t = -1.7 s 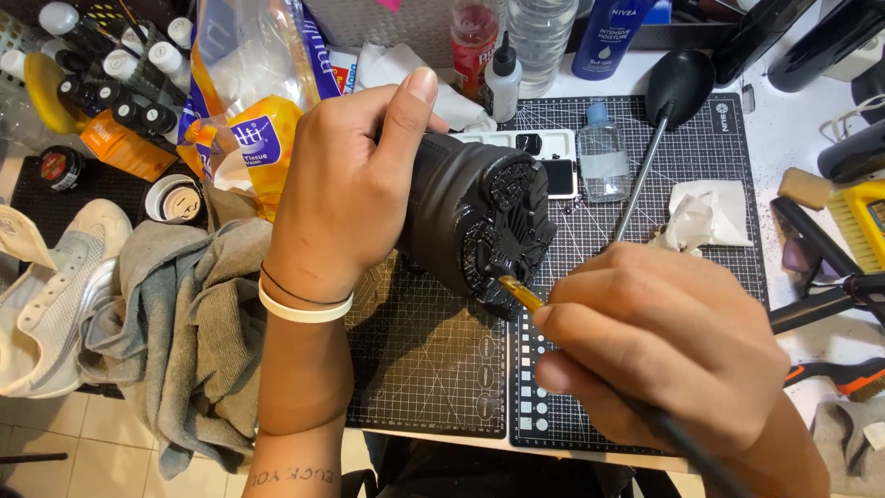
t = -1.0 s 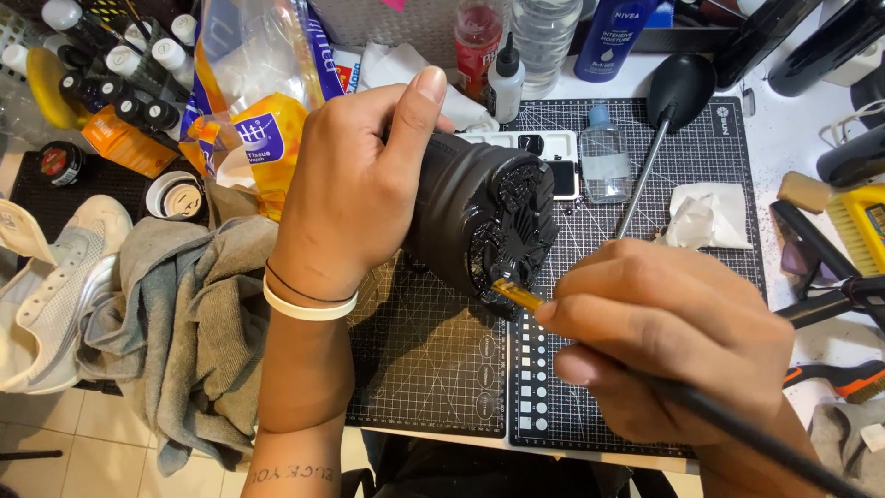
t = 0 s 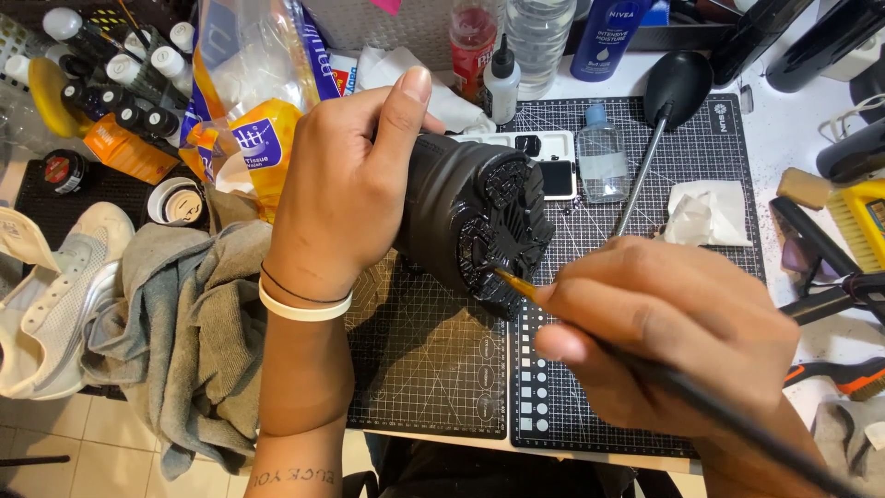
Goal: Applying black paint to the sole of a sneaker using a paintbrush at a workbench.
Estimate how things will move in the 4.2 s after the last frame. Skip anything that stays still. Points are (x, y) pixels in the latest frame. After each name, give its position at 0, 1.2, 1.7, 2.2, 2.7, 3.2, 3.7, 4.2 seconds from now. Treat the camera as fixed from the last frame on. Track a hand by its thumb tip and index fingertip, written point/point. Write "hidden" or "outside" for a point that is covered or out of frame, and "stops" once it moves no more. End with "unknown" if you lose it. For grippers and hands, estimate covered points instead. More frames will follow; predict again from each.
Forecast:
black sneaker: (470, 219) (470, 238) (420, 335) (416, 346) (420, 330) (423, 328) stops
black paintbrush with gold ferrule: (684, 390) (788, 407) (739, 341) (640, 140) (578, 98) (573, 104) (581, 103) (577, 119)
left hand: (419, 78)/(440, 145) (419, 99)/(440, 152) (303, 299)/(341, 284) (330, 330)/(341, 321) (329, 299)/(346, 301) (334, 298)/(347, 302) (358, 302)/(372, 309) (356, 299)/(371, 304)
right hand: (544, 331)/(547, 300) (598, 332)/(585, 316) (645, 312)/(618, 306) (610, 135)/(607, 154) (547, 102)/(550, 119) (544, 106)/(549, 122) (556, 104)/(555, 123) (575, 105)/(577, 123)

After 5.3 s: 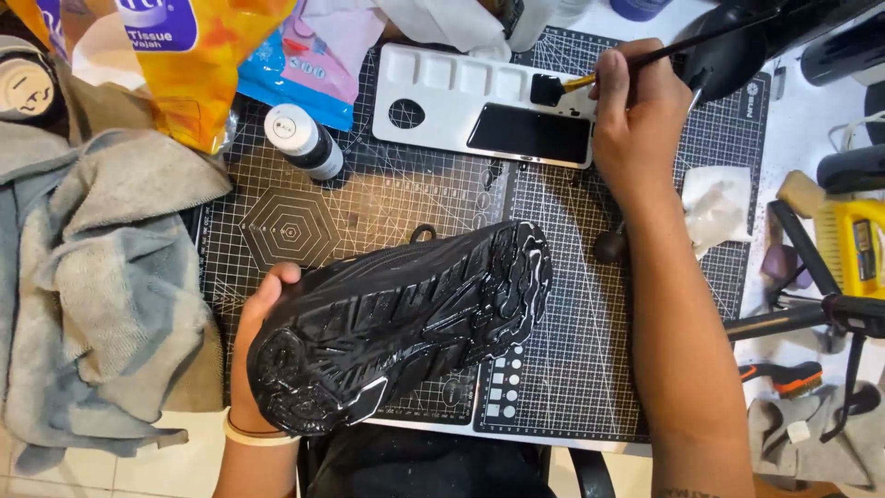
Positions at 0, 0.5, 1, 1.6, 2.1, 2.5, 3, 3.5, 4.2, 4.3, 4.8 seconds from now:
black sneaker: (400, 324) (405, 312) (390, 314) (386, 317) (384, 315) (379, 320) (376, 318) (379, 317) (370, 321) stops
black paintbrush with gold ferrule: (673, 48) (677, 56) (443, 412) (390, 447) (406, 436) (426, 428) (419, 440) (403, 444) (363, 481) (360, 481) (349, 496)
left hand: (284, 285)/(307, 276) (281, 273)/(301, 273) (274, 279)/(295, 280) (275, 280)/(295, 280) (272, 281)/(291, 280) (270, 282)/(288, 280) (267, 282)/(287, 282) (269, 282)/(289, 282) (263, 286)/(283, 283) stops
right hand: (615, 51)/(607, 68) (656, 46)/(636, 59) (361, 434)/(367, 413) (323, 458)/(337, 430) (332, 442)/(351, 417) (351, 433)/(359, 404) (344, 453)/(356, 420) (326, 452)/(348, 424) (305, 494)/(330, 454) outside/(331, 454) outside/(319, 464)

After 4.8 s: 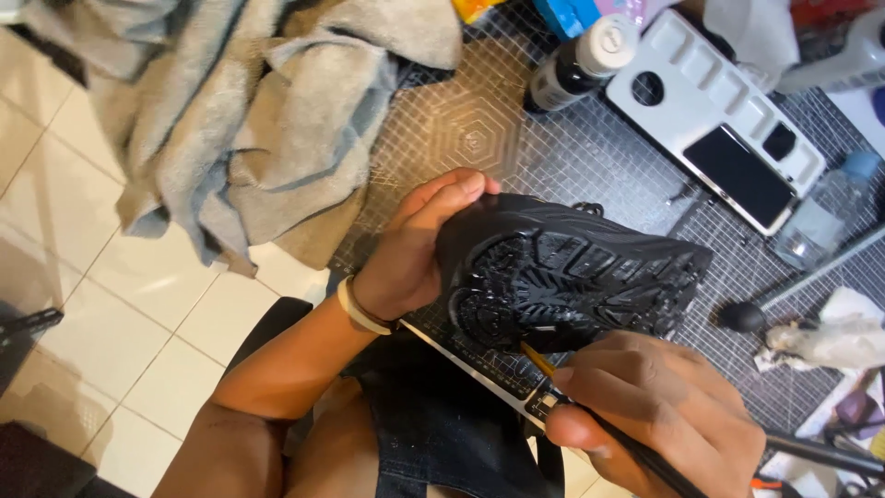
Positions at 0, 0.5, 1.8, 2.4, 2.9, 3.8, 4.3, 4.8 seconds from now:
black sneaker: (564, 273) (566, 274) (570, 275) (565, 274) (563, 274) (556, 279) (540, 277) (546, 280)
black paintbrush with gold ferrule: (629, 443) (646, 445) (766, 438) (731, 423) (686, 432) (647, 450) (543, 456) (564, 472)
right hand: (558, 424)/(566, 391) (583, 410)/(566, 369) (646, 367)/(621, 362) (612, 389)/(574, 362) (580, 389)/(590, 354) (540, 418)/(560, 377) (480, 440)/(521, 398) (489, 449)/(521, 410)

